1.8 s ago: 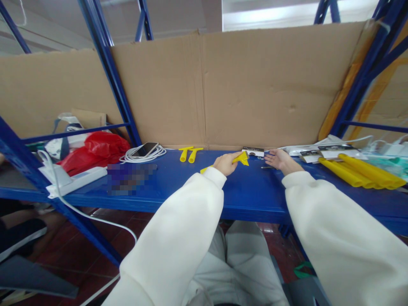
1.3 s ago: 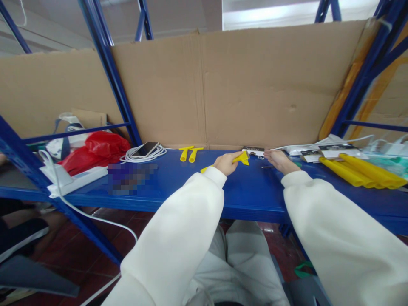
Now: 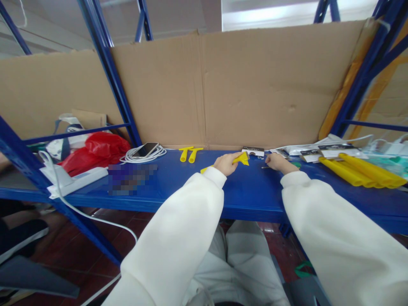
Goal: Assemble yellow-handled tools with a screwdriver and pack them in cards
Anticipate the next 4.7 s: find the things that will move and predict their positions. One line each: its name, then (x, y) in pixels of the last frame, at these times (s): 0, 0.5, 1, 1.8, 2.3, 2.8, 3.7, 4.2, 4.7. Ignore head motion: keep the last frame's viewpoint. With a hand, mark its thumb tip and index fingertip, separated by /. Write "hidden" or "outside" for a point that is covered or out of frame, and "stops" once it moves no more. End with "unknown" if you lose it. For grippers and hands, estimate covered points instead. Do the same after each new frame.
right hand: (270, 164)/(263, 164) (266, 161)/(260, 161) (247, 151)/(246, 149) (240, 155)/(242, 148) (241, 154)/(243, 143) (242, 157)/(243, 145) (243, 157)/(242, 146) (242, 157)/(242, 150) (240, 155)/(244, 153)

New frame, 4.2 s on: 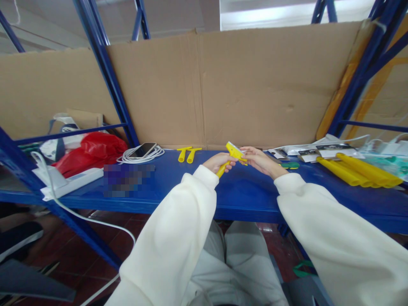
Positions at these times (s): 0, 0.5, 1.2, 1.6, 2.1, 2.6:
yellow-handled scraper: (231, 156) (229, 156) (228, 154) (226, 153) stops
left hand: (237, 161)/(237, 159) (236, 160)/(234, 157) (235, 158)/(233, 156) (236, 157)/(231, 154) (237, 157)/(232, 154) (235, 155)/(227, 152)
right hand: (241, 157)/(240, 150) (239, 156)/(242, 154) (241, 152)/(242, 155) (243, 150)/(243, 153) stops

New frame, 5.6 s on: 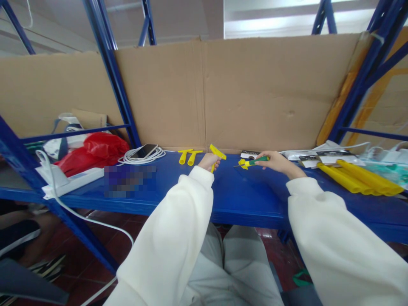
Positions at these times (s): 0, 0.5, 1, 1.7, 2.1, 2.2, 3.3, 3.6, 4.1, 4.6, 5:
green and yellow screwdriver: (254, 162) (255, 159) (251, 153) (251, 154) (251, 154) (251, 154) (247, 152) stops
right hand: (254, 163)/(256, 161) (255, 145)/(260, 155) (257, 142)/(259, 150) (256, 142)/(257, 150) (256, 143)/(256, 149) (256, 143)/(256, 150) (257, 139)/(256, 149) (256, 142)/(255, 149) (256, 143)/(256, 147) (255, 143)/(258, 149) (256, 143)/(259, 149)

